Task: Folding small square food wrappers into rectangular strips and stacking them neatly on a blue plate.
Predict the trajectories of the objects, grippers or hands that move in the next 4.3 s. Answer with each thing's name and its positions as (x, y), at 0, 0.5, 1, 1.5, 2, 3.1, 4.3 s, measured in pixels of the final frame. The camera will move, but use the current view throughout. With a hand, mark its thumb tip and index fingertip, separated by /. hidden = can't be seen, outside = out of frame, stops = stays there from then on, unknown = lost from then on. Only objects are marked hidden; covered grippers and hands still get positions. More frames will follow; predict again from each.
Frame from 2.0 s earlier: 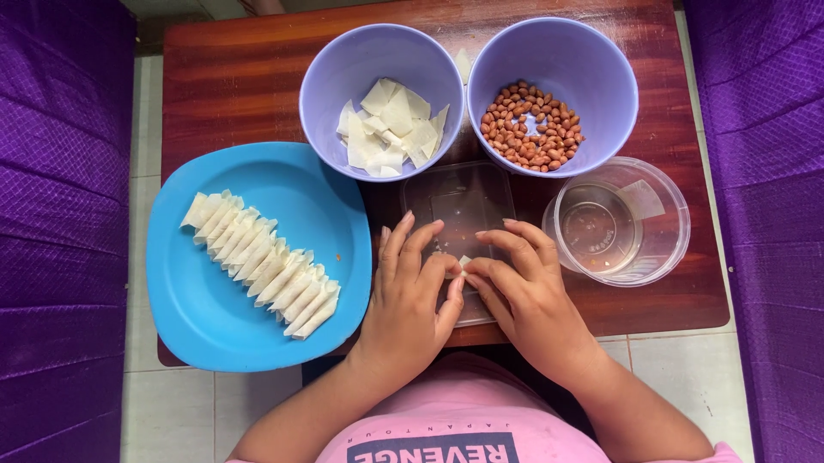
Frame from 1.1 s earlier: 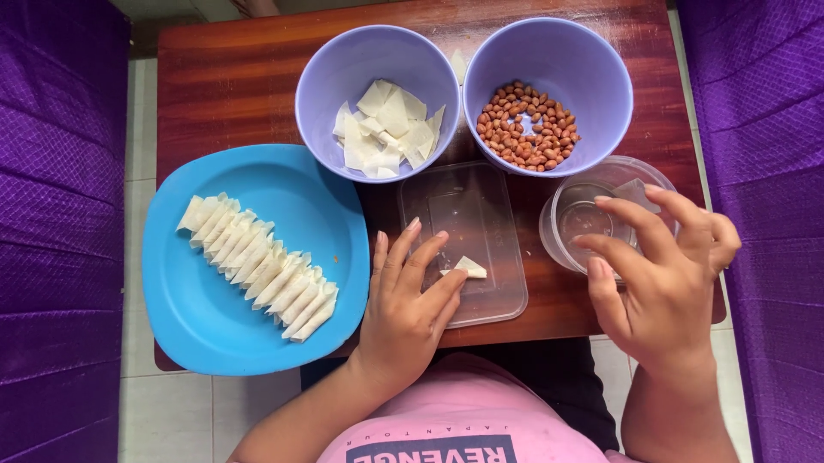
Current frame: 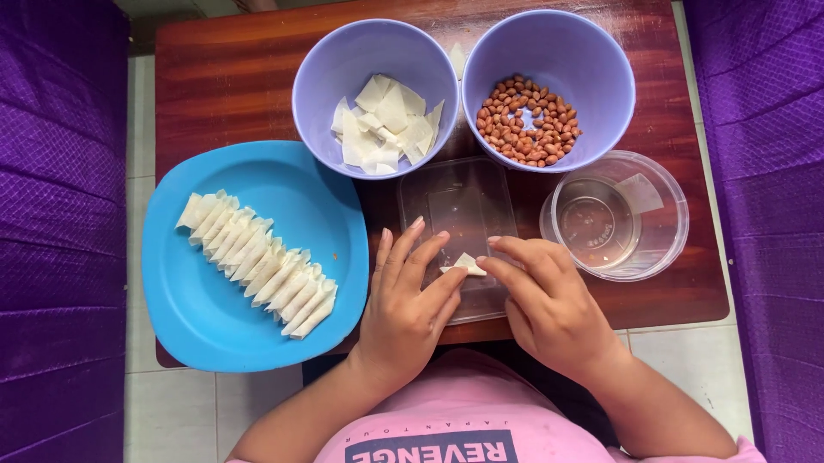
left hand: (453, 280)/(464, 272) (452, 280)/(462, 271) (452, 280)/(462, 271) (451, 280)/(461, 272) (451, 281)/(461, 272) (454, 270)/(450, 261) (456, 267)/(453, 259)
right hand: (516, 280)/(485, 261) (488, 269)/(468, 260) (497, 269)/(469, 265) (497, 269)/(472, 262) (491, 273)/(467, 258) (471, 269)/(470, 258) (472, 267)/(469, 256)

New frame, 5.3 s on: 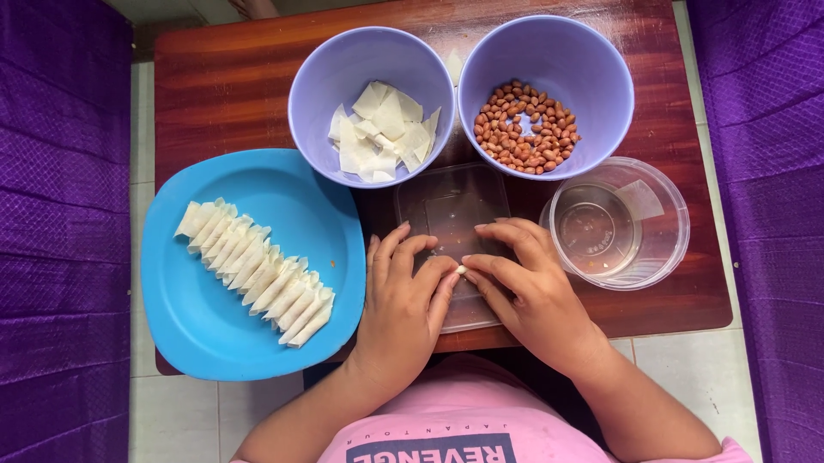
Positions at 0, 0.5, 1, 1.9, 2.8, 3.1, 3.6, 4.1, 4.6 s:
white food wrapper roll: (461, 270) (457, 272) (454, 275) (456, 277) (453, 279) (456, 281) (395, 346) (270, 327) (259, 297)
left hand: (453, 276)/(452, 266) (451, 276)/(450, 264) (453, 280)/(453, 266) (455, 283)/(459, 269) (466, 292)/(457, 261) (453, 291)/(454, 270) (388, 352)/(383, 347) (266, 336)/(266, 332) (254, 311)/(254, 308)
right hand: (469, 272)/(467, 259) (467, 279)/(470, 267) (472, 281)/(469, 268) (473, 282)/(471, 266) (476, 283)/(472, 272) (472, 287)/(466, 273) (411, 349)/(399, 334) (284, 328)/(276, 327) (286, 294)/(270, 295)

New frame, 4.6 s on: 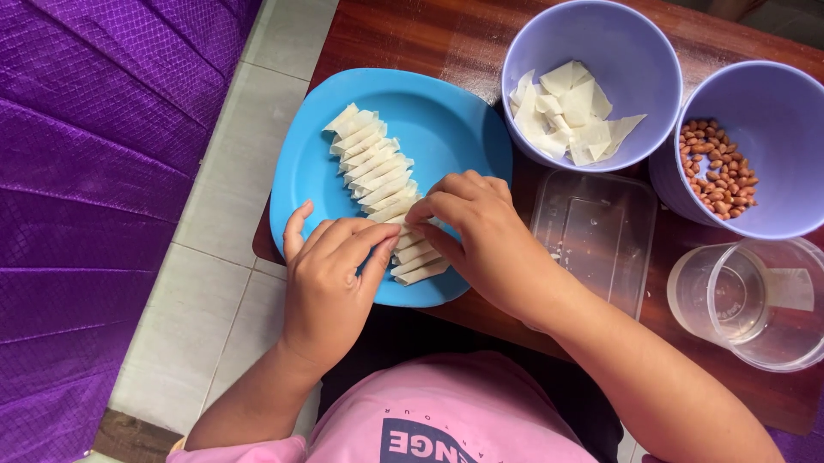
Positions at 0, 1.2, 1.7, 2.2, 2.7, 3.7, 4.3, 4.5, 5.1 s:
white triangular food wrapper: hidden hidden hidden hidden hidden hidden (624, 294) (615, 324) (591, 299)
left hand: (392, 235)/(396, 233) (472, 221)/(471, 211) (525, 124)/(516, 133) (537, 94)/(551, 83) (531, 103)/(532, 101) (542, 80)/(552, 100) (636, 320)/(660, 254) (620, 349)/(626, 308) (569, 279)/(600, 280)
right hand: (421, 231)/(411, 226) (567, 237)/(548, 213) (591, 172)/(571, 121) (603, 106)/(602, 96) (634, 97)/(611, 96) (607, 120)/(585, 96) (664, 282)/(654, 274) (641, 333)/(644, 321) (621, 333)/(622, 317)

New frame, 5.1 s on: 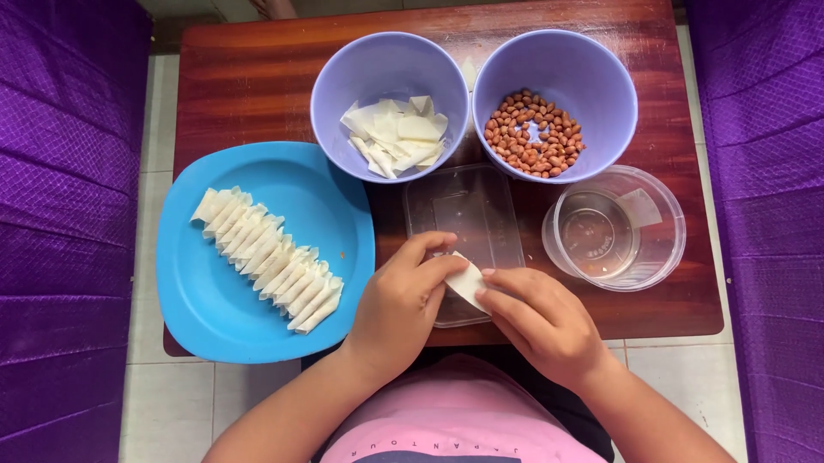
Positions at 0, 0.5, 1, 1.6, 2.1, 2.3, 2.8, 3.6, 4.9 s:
white triangular food wrapper: (467, 282) (460, 258) (468, 250) (467, 259) (467, 259) (467, 259) (467, 259) (467, 259) (469, 251)
left hand: (439, 272)/(462, 264) (463, 281)/(463, 258) (468, 292)/(469, 267) (505, 153)/(496, 161) (519, 143)/(517, 149) (509, 142)/(512, 150) (509, 135)/(515, 147) (464, 303)/(471, 285) (461, 286)/(467, 260)
right hand: (492, 305)/(485, 290) (480, 291)/(473, 279) (480, 296)/(474, 274) (601, 156)/(588, 135) (547, 160)/(539, 155) (544, 159)/(543, 155) (541, 159)/(553, 153) (484, 295)/(488, 277) (476, 287)/(475, 274)

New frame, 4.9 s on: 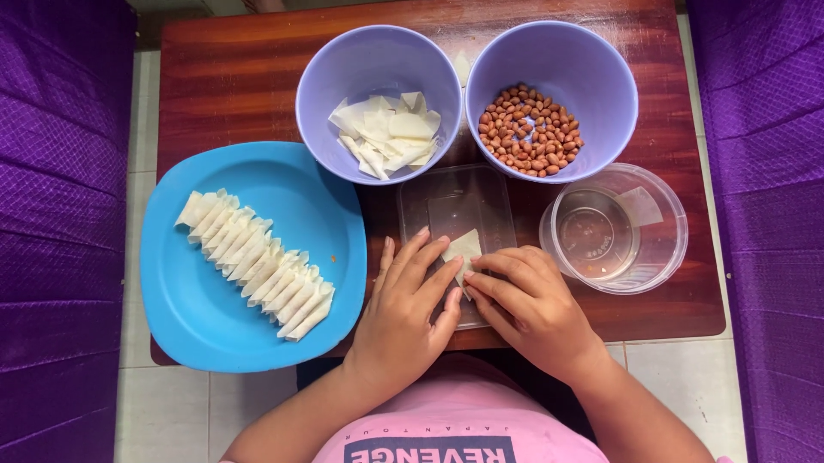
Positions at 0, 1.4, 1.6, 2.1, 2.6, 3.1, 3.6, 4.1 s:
left hand: (455, 289)/(461, 262) (459, 289)/(461, 273) (457, 291)/(455, 289) (456, 290)/(459, 284) (458, 285)/(459, 277) (458, 285)/(456, 275) (460, 288)/(459, 273) (462, 289)/(459, 280)

